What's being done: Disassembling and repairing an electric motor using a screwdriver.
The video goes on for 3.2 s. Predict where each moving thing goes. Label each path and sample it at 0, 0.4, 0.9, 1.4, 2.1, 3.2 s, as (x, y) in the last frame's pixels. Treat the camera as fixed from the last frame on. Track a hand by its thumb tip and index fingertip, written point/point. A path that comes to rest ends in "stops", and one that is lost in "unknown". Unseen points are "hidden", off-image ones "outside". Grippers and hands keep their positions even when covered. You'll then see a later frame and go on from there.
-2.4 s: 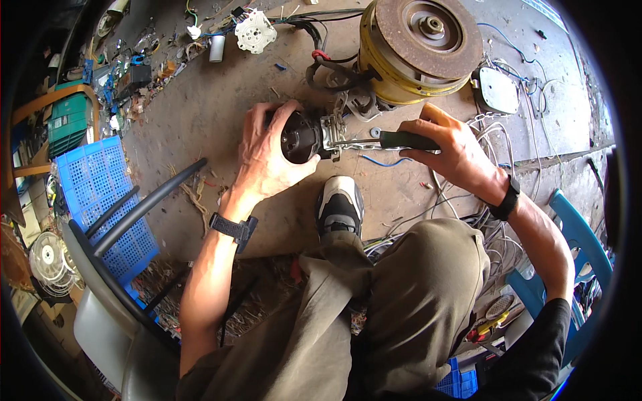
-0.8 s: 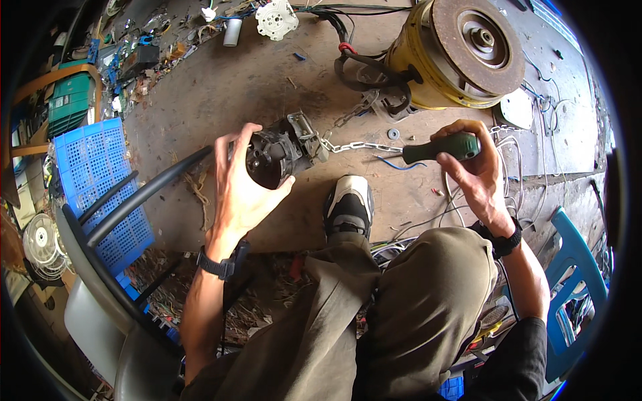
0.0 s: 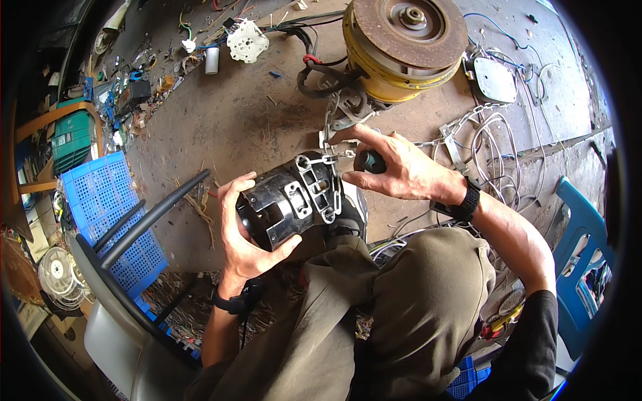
black cylindrical motor housing: (284, 204) (314, 205) (314, 196) (302, 218) (327, 214) (400, 205)
green-handled screwdriver: (369, 162) (385, 176) (407, 164) (384, 144) (382, 181) (446, 206)
silver metal chain: (329, 160) (353, 173) (364, 143) (338, 159) (343, 153) (375, 168)
left hand: (297, 239)/(249, 178) (326, 239)/(286, 178) (323, 227)/(272, 174) (275, 228)/(271, 194) (272, 194)/(321, 194) (374, 210)/(379, 195)
right hand: (350, 180)/(339, 141) (364, 195)/(353, 160) (388, 182)/(385, 140) (344, 171)/(340, 149) (358, 202)/(359, 181) (436, 212)/(437, 196)

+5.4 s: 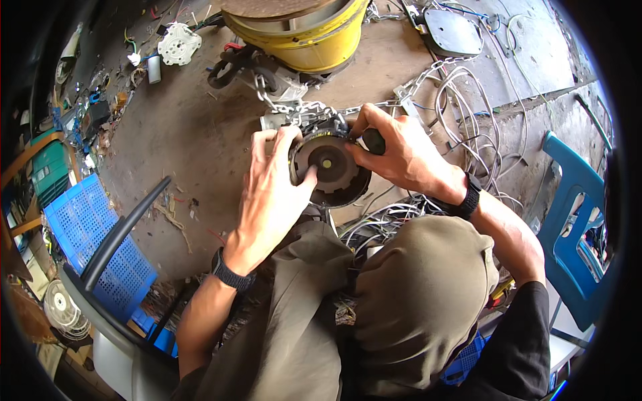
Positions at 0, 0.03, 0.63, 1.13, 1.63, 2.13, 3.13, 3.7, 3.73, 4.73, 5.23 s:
black cylindrical motor housing: (330, 165) (328, 166) (326, 166) (327, 164) (333, 160) (331, 159) (328, 164) (327, 163) (328, 162) (356, 174) (361, 186)
green-handled screwdriver: (373, 141) (371, 140) (392, 134) (467, 171) (392, 182) (394, 181) (398, 160) (446, 141) (448, 143) (397, 149) (398, 163)
silver metal chain: (316, 110) (316, 110) (316, 110) (316, 110) (316, 110) (316, 110) (316, 110) (316, 110) (316, 110) (322, 127) (323, 163)
left hand: (310, 168)/(295, 134) (308, 166)/(294, 132) (311, 169)/(298, 125) (327, 206)/(318, 163) (331, 201)/(319, 132) (328, 202)/(321, 136) (336, 199)/(312, 129) (330, 189)/(322, 150) (332, 189)/(324, 152) (315, 149)/(303, 128) (336, 187)/(324, 153)
right hand: (353, 151)/(361, 134) (351, 148)/(360, 132) (364, 137)/(376, 129) (533, 170)/(507, 103) (409, 196)/(396, 164) (421, 191)/(396, 168) (417, 159)/(406, 145) (457, 152)/(452, 149) (455, 154)/(446, 151) (389, 197)/(374, 149) (399, 212)/(375, 152)

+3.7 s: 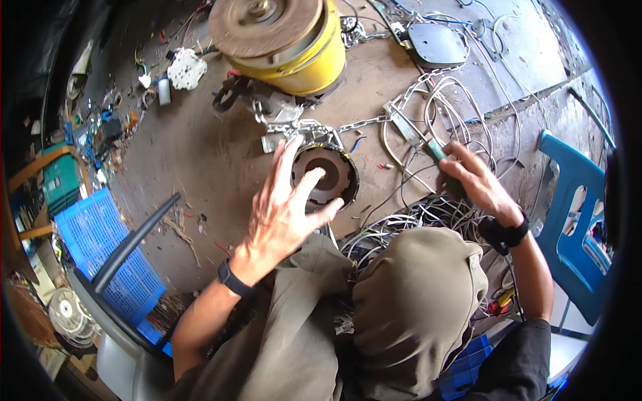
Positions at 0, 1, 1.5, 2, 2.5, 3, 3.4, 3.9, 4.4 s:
black cylindrical motor housing: (325, 176) (353, 188) (357, 198) (363, 207) (357, 201) (336, 195) (370, 177) stops
green-handled screwdriver: (438, 153) (390, 162) (391, 175) (399, 185) (400, 170) (411, 165) (436, 164) (431, 170) (434, 169)
silver metal chain: (312, 128) (320, 145) (321, 178) (326, 180) (337, 166) (316, 152) (323, 142) (319, 137) (319, 137)
left hand: (330, 201)/(320, 167) (313, 165)/(302, 146) (332, 198)/(321, 167) (312, 202)/(296, 167) (332, 219)/(319, 200) (326, 208)/(316, 205) (345, 213)/(356, 195) (360, 200)/(362, 172) (364, 189)/(363, 175)
right hand: (445, 162)/(438, 161) (384, 207)/(370, 164) (393, 220)/(370, 166) (393, 222)/(377, 179) (386, 200)/(383, 176) (392, 189)/(386, 162) (407, 168)/(400, 154) (400, 189)/(404, 166) (419, 170)/(413, 169)

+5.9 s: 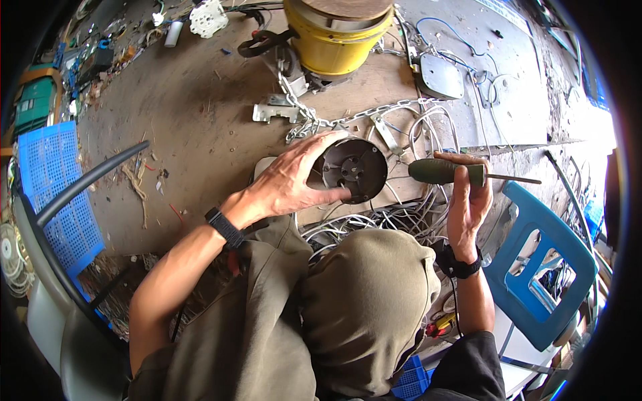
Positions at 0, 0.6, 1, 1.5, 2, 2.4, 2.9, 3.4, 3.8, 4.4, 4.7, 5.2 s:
black cylindrical motor housing: (352, 169) (347, 169) (353, 171) (355, 169) (354, 170) (356, 172) (356, 172) (358, 171) (365, 171) (359, 171) (366, 171) (360, 175)
green-handled screwdriver: (461, 173) (401, 186) (419, 187) (460, 181) (389, 182) (373, 176) (379, 183) (381, 183) (381, 180) (365, 175) (383, 181) (365, 174)
left hand: (344, 198)/(343, 133) (322, 202)/(341, 135) (332, 202)/(342, 135) (337, 204)/(345, 134) (342, 209)/(341, 131) (346, 209)/(343, 133) (347, 209)/(343, 133) (350, 209)/(349, 131) (357, 211)/(356, 132) (352, 211)/(347, 132) (358, 213)/(357, 131) (351, 216)/(349, 137)
right hand: (463, 167)/(453, 158) (387, 184)/(390, 181) (412, 202)/(419, 169) (475, 197)/(507, 175) (449, 193)/(430, 225) (443, 183)/(423, 213) (462, 203)/(429, 228) (459, 209)/(432, 230) (456, 219)/(430, 232) (418, 186)/(406, 212) (433, 199)/(422, 219) (420, 176)/(405, 207)

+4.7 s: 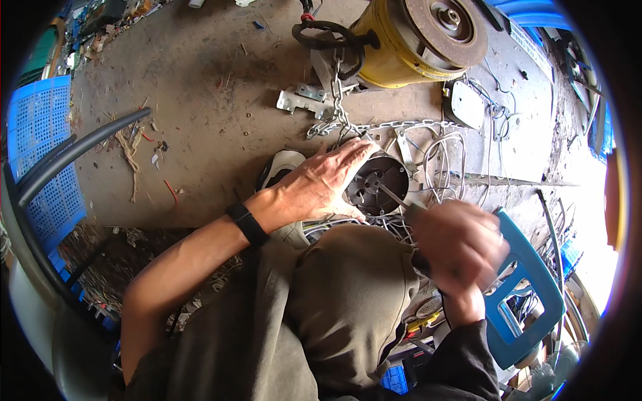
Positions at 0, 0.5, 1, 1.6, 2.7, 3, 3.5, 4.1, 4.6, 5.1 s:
black cylindrical motor housing: (377, 183) (370, 186) (367, 185) (369, 184) (368, 182) (350, 175) (276, 136) (262, 149) (225, 153) (237, 154)
green-handled screwdriver: (412, 213) (394, 200) (391, 202) (398, 201) (476, 198) (441, 196) (407, 205) (352, 179) (401, 197) (405, 204)
silver metal chain: (340, 123) (340, 123) (340, 123) (340, 123) (340, 123) (339, 127) (331, 139) (324, 130) (306, 135) (312, 133)
thin metal motor shaft: hidden hidden hidden hidden hidden hidden (276, 136) (323, 167) (370, 186) (379, 181)
left hand: (362, 221)/(375, 144) (353, 223)/(366, 147) (353, 221)/(362, 146) (355, 220)/(367, 144) (352, 195)/(386, 150) (339, 202)/(329, 122) (226, 115)/(276, 107) (211, 131)/(240, 119) (174, 140)/(222, 131) (183, 131)/(228, 121)
right hand: (455, 240)/(437, 250) (447, 217)/(421, 234) (447, 220)/(422, 240) (451, 231)/(426, 244) (531, 190)/(505, 210) (430, 187)/(422, 182) (389, 204)/(388, 186) (340, 181)/(339, 180) (389, 193)/(380, 190) (391, 201)/(380, 205)

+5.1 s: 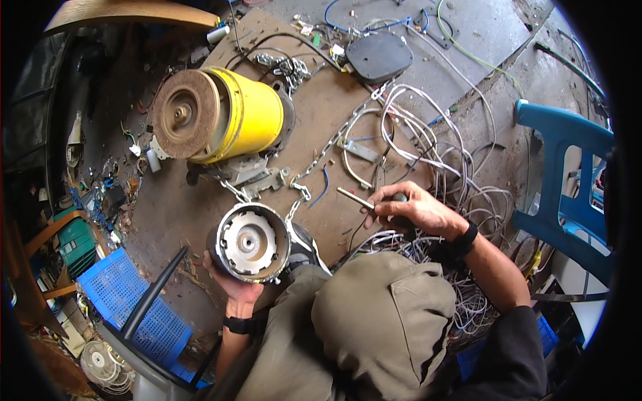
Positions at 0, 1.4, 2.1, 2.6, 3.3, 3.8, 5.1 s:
black cylindrical motor housing: (250, 243) (266, 229) (271, 238) (262, 229) (266, 228) (267, 232) (261, 238)
green-handled screwdriver: (397, 199) (413, 40) (330, 192) (295, 211) (322, 207) (332, 212) (302, 224)
thin metal motor shaft: (356, 198) outside hidden hidden hidden hidden hidden
left hand: (203, 252)/(230, 225) (229, 251)/(252, 235) (220, 247)/(248, 224) (217, 244)/(245, 219) (235, 253)/(241, 220) (232, 262)/(241, 225) (227, 257)/(251, 228)
right hand: (377, 209)/(373, 217) outside/(368, 9) (306, 213)/(300, 195) (274, 232)/(282, 225) (298, 222)/(302, 223) (303, 231)/(310, 232) (280, 253)/(297, 243)

